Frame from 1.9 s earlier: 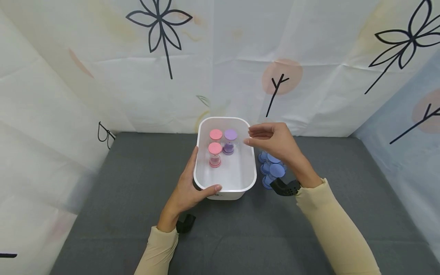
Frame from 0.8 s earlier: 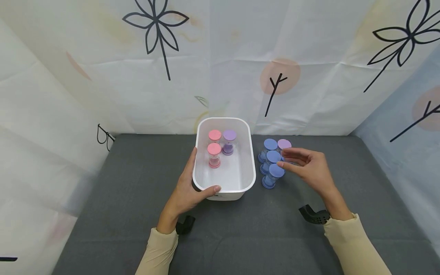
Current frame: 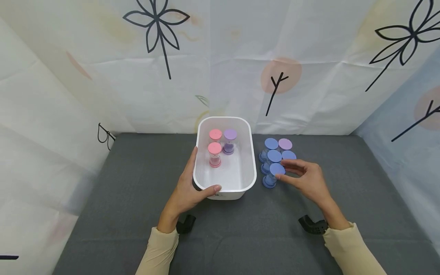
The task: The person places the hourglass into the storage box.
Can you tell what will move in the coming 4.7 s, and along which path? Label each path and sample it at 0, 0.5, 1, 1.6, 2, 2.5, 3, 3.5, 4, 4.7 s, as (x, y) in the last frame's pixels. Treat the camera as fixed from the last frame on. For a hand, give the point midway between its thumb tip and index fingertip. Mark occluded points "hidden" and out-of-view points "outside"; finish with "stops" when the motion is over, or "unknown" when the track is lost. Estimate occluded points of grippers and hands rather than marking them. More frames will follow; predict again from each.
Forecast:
blue hourglass: (273, 175) (272, 175) (272, 177) (270, 177) (272, 179) (275, 175) (275, 170) (272, 161) (264, 157) (263, 143)
right hand: (279, 170) (276, 172) (274, 173) (273, 175) (274, 175) (277, 172) (278, 166) (275, 157) (265, 151) (266, 137)

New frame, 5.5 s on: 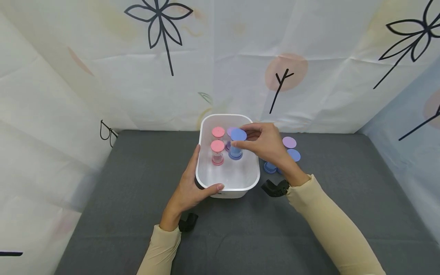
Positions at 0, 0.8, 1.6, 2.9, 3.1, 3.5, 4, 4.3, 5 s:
right hand: (235, 138) (232, 144) (230, 149) (230, 150) (230, 147) (229, 145) (242, 147) (259, 146) (298, 150)

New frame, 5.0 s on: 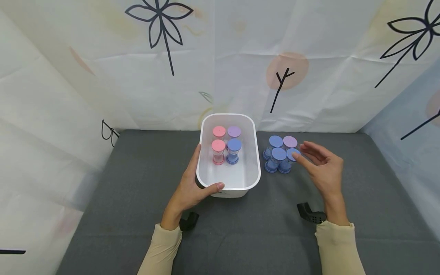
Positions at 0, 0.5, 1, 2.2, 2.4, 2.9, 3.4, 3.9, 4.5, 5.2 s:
blue hourglass: (289, 161) (289, 161) (289, 161) (289, 161) (290, 162) (301, 161) (305, 160) (300, 159) (275, 153) (230, 159)
right hand: (299, 149) (301, 152) (294, 155) (293, 154) (294, 155) (305, 154) (310, 154) (305, 153) (279, 148) (227, 152)

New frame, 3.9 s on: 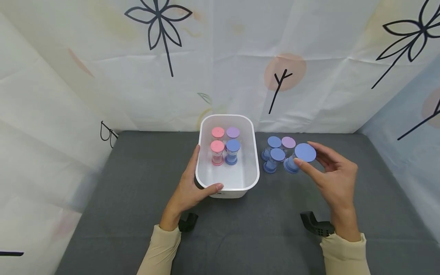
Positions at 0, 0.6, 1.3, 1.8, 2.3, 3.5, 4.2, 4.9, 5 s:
blue hourglass: (298, 159) (274, 153) (229, 159) (218, 161) (215, 162) (215, 167) stops
right hand: (303, 154) (277, 148) (226, 152) (213, 155) (208, 157) (211, 163) stops

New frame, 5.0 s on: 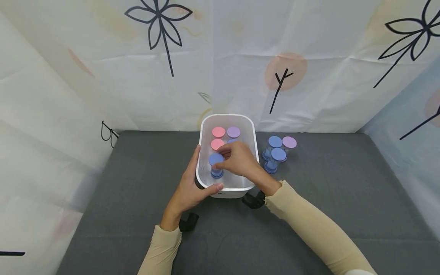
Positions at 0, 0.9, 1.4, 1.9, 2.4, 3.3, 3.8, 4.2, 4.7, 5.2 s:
right hand: (213, 161) (227, 155) (257, 154) (283, 153) (292, 153) (282, 155) (278, 155) (278, 155) (278, 155) (284, 154)

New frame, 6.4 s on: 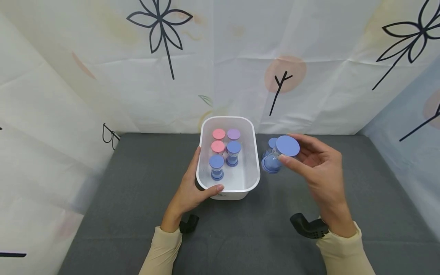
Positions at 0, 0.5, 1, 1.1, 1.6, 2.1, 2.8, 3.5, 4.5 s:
blue hourglass: (279, 155) (256, 157) (243, 160) (242, 160) (235, 163) (232, 165) stops
right hand: (285, 149) (257, 150) (241, 154) (239, 155) (232, 159) (230, 162) (231, 168) (233, 169) (232, 162)

